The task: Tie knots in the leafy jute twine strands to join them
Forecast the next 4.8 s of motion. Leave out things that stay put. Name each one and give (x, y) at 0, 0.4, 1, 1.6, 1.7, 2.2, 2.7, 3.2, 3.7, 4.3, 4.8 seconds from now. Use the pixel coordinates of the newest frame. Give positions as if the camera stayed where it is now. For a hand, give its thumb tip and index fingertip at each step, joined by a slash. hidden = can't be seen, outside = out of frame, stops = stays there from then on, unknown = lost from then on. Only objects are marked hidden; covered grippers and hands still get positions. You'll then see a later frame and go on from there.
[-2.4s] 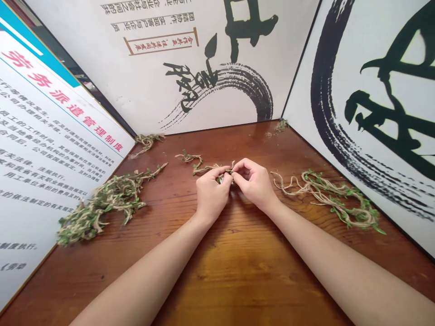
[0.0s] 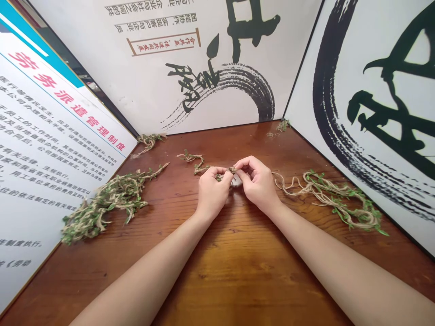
left hand: (229, 173)/(231, 175) (226, 171)/(229, 171) (227, 169)/(232, 170) (231, 171)/(232, 171) (229, 172)/(232, 172) (226, 173)/(229, 175) (228, 173)/(231, 176) (231, 172)/(235, 171) (230, 170)/(232, 168) stops
right hand: (236, 171)/(236, 172) (232, 171)/(232, 172) (232, 170)/(231, 169) (234, 168)/(233, 167) (233, 169)/(232, 168) (231, 171)/(233, 171) (232, 168)/(235, 169) (233, 167)/(235, 168) (232, 170)/(233, 172) (228, 172)/(241, 169) (239, 165)/(242, 163)

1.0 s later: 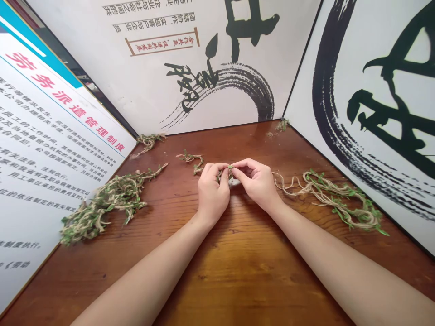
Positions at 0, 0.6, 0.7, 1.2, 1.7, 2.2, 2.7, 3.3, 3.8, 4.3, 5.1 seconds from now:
right hand: (231, 170)/(231, 169) (233, 169)/(232, 167) (233, 169)/(231, 168) (231, 171)/(233, 171) (231, 168)/(234, 169) (232, 167)/(235, 168) (231, 171)/(232, 172) (228, 173)/(241, 169) (239, 165)/(241, 163) (243, 162)/(250, 159) (247, 162)/(255, 156)

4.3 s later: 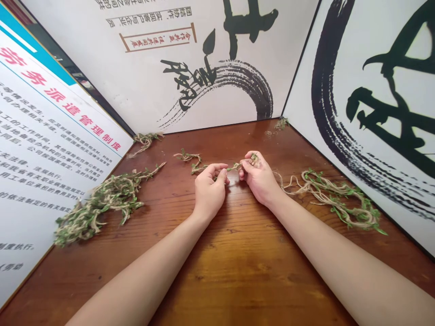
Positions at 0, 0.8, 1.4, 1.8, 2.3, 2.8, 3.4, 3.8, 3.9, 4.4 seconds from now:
left hand: (227, 169)/(229, 168) (229, 171)/(232, 170) (229, 173)/(231, 174) (225, 168)/(227, 170) (234, 171)/(233, 187) (231, 171)/(231, 169) (230, 177)/(232, 178) (230, 170)/(232, 173) stops
right hand: (241, 162)/(248, 158) (245, 161)/(253, 155) (247, 156)/(258, 148) (232, 173)/(230, 159) (233, 162)/(241, 166) (230, 171)/(228, 171) (234, 163)/(235, 167) (231, 169)/(231, 173) stops

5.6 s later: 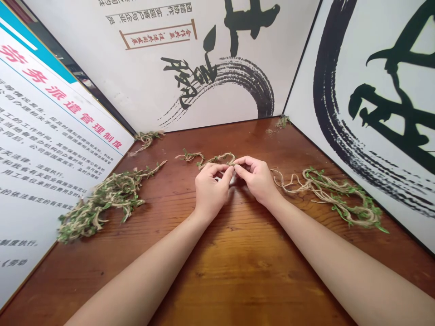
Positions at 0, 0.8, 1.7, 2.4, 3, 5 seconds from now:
leafy jute twine strand: (222, 158) (222, 159) (225, 164) (236, 167) (238, 170) (216, 161)
left hand: (231, 169)/(233, 171) (232, 171)/(232, 175) (234, 174)/(232, 177) (245, 180)/(243, 183) (258, 191)/(250, 194) (151, 145)/(148, 141)
right hand: (233, 166)/(232, 168) (232, 165)/(235, 171) (233, 166)/(236, 172) (236, 161)/(238, 166) (237, 159)/(239, 164) (239, 155)/(240, 158)

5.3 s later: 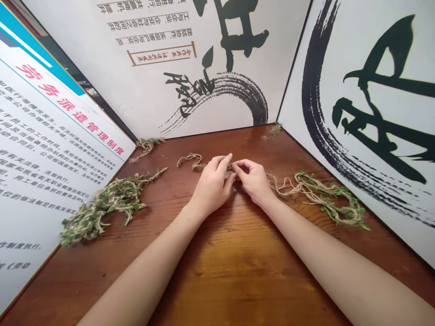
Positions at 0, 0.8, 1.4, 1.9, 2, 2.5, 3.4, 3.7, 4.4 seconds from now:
leafy jute twine strand: (211, 167) (224, 170) (223, 169) (223, 169) (224, 169) (227, 169) stops
left hand: (227, 172)/(229, 155) (223, 169)/(223, 180) (220, 169)/(222, 179) (219, 169)/(221, 179) (219, 170)/(221, 180) (226, 172)/(229, 178) (228, 172)/(231, 172) stops
right hand: (231, 164)/(231, 167) (233, 169)/(233, 163) (237, 168)/(237, 162) (239, 166)/(242, 161) (239, 165)/(242, 161) (227, 176)/(221, 164) (229, 173)/(228, 172) stops

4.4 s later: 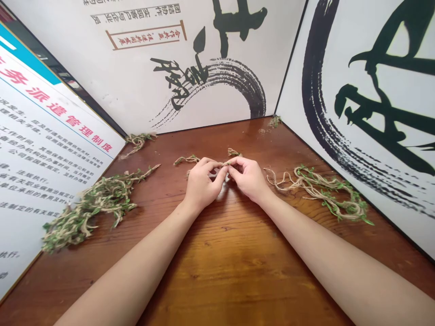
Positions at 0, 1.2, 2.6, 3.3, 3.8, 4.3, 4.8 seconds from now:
leafy jute twine strand: (224, 164) (224, 166) (227, 167) (227, 164) (229, 167) (232, 168) (243, 179)
left hand: (226, 168)/(225, 170) (220, 166)/(218, 169) (226, 170)/(228, 171) (233, 179)/(226, 182) (239, 185)/(234, 194) (239, 180)/(234, 187) (261, 213)/(243, 218)
right hand: (225, 167)/(224, 169) (226, 167)/(224, 169) (229, 165)/(228, 167) (230, 162)/(230, 164) (231, 161)/(231, 163) (231, 161)/(231, 163) (234, 156)/(236, 158)

